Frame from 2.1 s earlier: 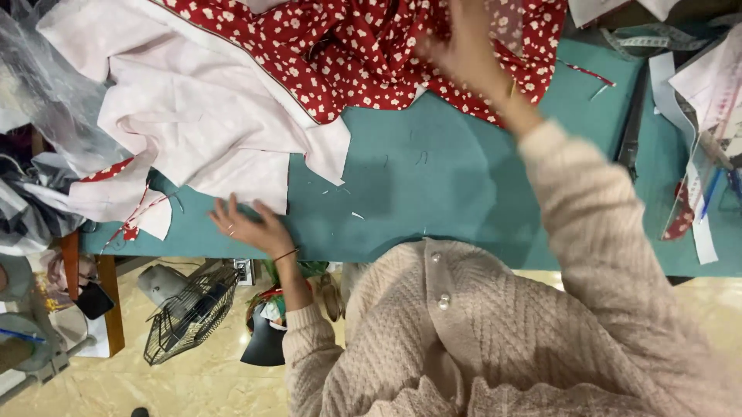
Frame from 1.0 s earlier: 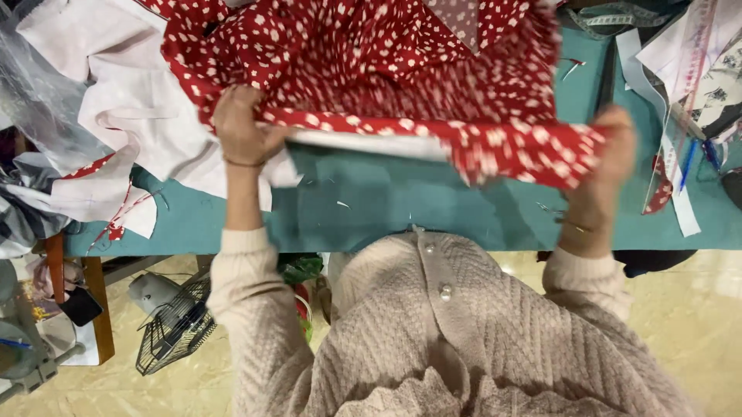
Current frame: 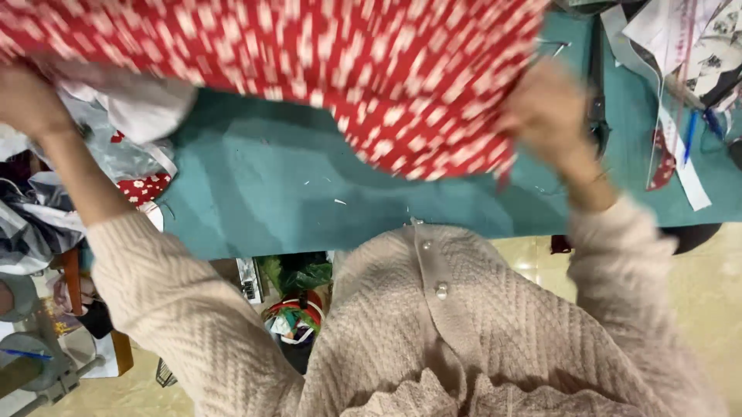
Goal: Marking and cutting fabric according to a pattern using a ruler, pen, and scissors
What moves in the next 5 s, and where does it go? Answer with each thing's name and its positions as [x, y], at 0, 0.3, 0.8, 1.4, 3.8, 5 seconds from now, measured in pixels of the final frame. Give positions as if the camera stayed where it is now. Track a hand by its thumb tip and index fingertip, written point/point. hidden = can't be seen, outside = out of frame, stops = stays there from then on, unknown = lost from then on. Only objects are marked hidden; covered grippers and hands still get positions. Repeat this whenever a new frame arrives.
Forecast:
red floral garment with white lining: [313, 58] [275, 102] [273, 114] [312, 146] [303, 79] [293, 134]
right hand: [527, 111]/[512, 113] [450, 177]/[451, 177] [487, 83]/[512, 64] [453, 217]/[452, 213] [518, 135]/[515, 133] [470, 238]/[477, 230]

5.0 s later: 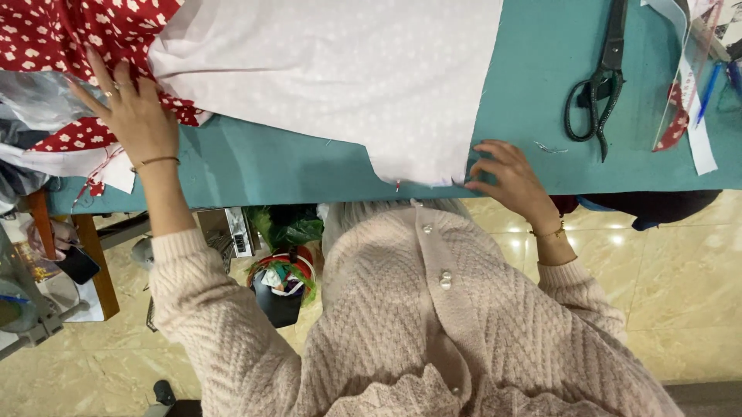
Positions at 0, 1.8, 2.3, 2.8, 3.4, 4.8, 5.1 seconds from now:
red floral garment with white lining: [278, 64] [275, 59] [271, 51] [258, 67] stops
clear triangular set square: hidden hidden hidden outside [574, 55] [399, 112] [386, 83]
left hand: [138, 97]/[149, 93] [365, 118]/[346, 76] [424, 155]/[425, 112] [425, 42]/outside outside [351, 103]/[344, 90] [337, 96]/[324, 81]
right hand: [468, 188]/[475, 180] outside unknown

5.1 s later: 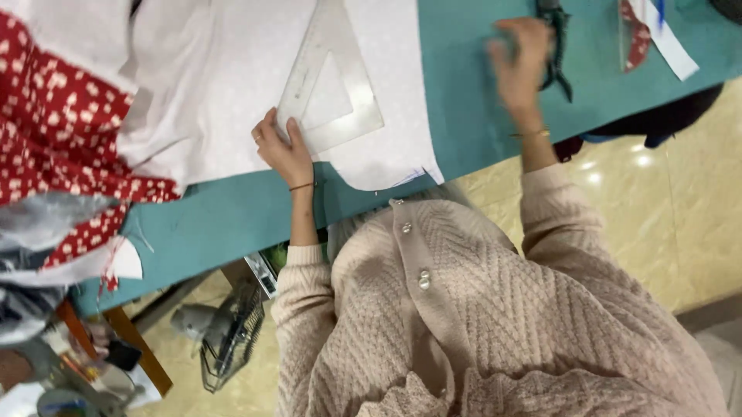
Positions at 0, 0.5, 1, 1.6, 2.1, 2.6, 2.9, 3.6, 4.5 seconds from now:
clear triangular set square: [332, 90] [350, 91] [351, 94] [351, 81] [361, 96] [363, 99] [364, 99] [365, 100] [369, 104]
blue pen: [661, 12] hidden hidden [440, 101] [422, 132] [426, 135] [427, 134] [431, 134] [435, 138]
left hand: [288, 119]/[272, 109] [311, 120]/[297, 112] [340, 154]/[300, 121] [321, 135]/[291, 103] [323, 144]/[306, 106] [320, 142]/[308, 109] [322, 142]/[307, 109] [323, 141]/[309, 110] [321, 138]/[313, 116]

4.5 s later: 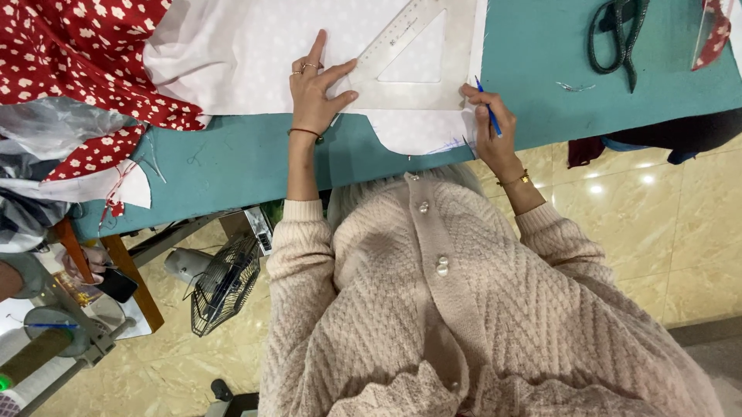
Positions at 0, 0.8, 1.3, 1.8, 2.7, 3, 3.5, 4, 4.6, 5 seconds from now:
clear triangular set square: [422, 59] [427, 61] [428, 60] [426, 59] [426, 60] [428, 58] [425, 64] [441, 45] [433, 56] [437, 46]
blue pen: [488, 107] [494, 111] [496, 111] [495, 108] [493, 106] [494, 107] [509, 60] [368, 40] [367, 34] [366, 30]
left hand: [359, 90]/[355, 63] [363, 96]/[360, 65] [363, 97]/[361, 66] [370, 99]/[360, 81] [366, 120]/[366, 98] [369, 121]/[367, 99] [408, 97]/[391, 73] [440, 87]/[413, 59] [440, 88]/[406, 53] [438, 88]/[405, 55]
right hand: [480, 107]/[469, 100] [487, 107]/[475, 101] [489, 109]/[476, 102] [489, 107]/[475, 99] [486, 106]/[474, 99] [487, 107]/[473, 99] [488, 49]/[474, 58] [356, 34]/[362, 50] outside [358, 25]/[364, 30]

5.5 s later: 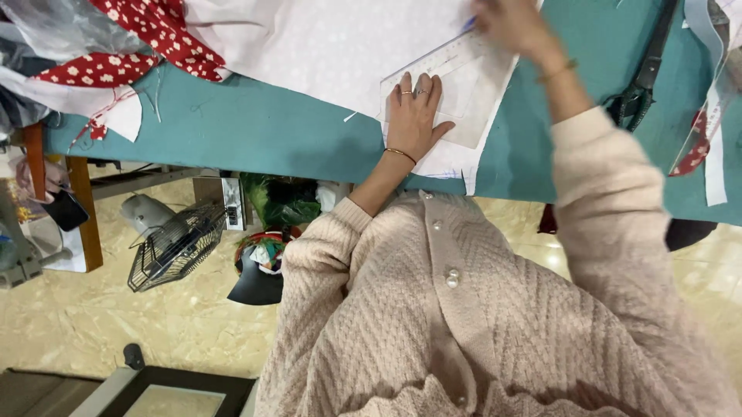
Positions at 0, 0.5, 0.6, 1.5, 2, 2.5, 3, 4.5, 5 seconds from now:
clear triangular set square: [456, 83] [465, 89] [466, 89] [616, 86] stops
blue pen: [475, 19] [657, 57] [695, 66] [734, 185] [642, 125] [548, 64] [512, 27] [527, 47] [528, 45]
long clear ruler with red markings: [710, 110] [710, 110] [710, 110] outside [396, 56] [384, 71] [397, 84] [389, 82] [393, 76]
left hand: [453, 121]/[433, 77] [435, 98]/[421, 69] [428, 91]/[409, 63] [515, 126]/[531, 103] [374, 139]/[354, 108] [365, 107]/[341, 80] [349, 130]/[338, 106] [348, 126]/[346, 116] [379, 133]/[363, 116]

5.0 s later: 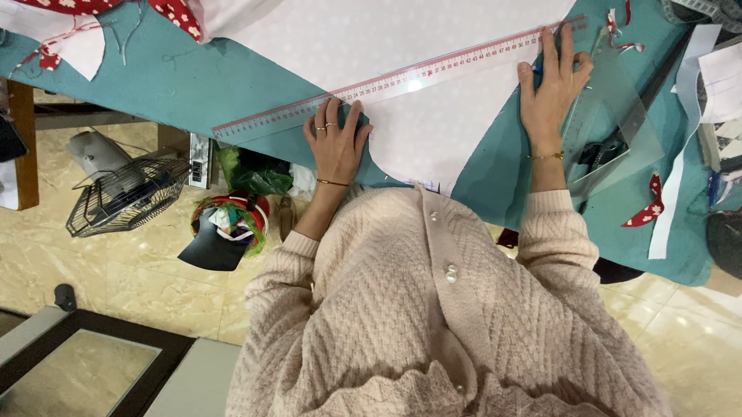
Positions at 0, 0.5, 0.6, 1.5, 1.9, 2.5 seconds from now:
blue pen: [537, 70] [538, 70] [544, 75] [340, 81] [358, 73] [576, 16]
left hand: [370, 125]/[357, 103] [369, 122]/[358, 102] [371, 122]/[359, 103] [399, 125]/[374, 109] [398, 123]/[381, 97] [397, 123]/[389, 88]
right hand: [524, 63]/[546, 30] [528, 64]/[548, 29] [542, 65]/[546, 33] [334, 70]/[334, 82] [352, 62]/[352, 74] outside/[587, 7]

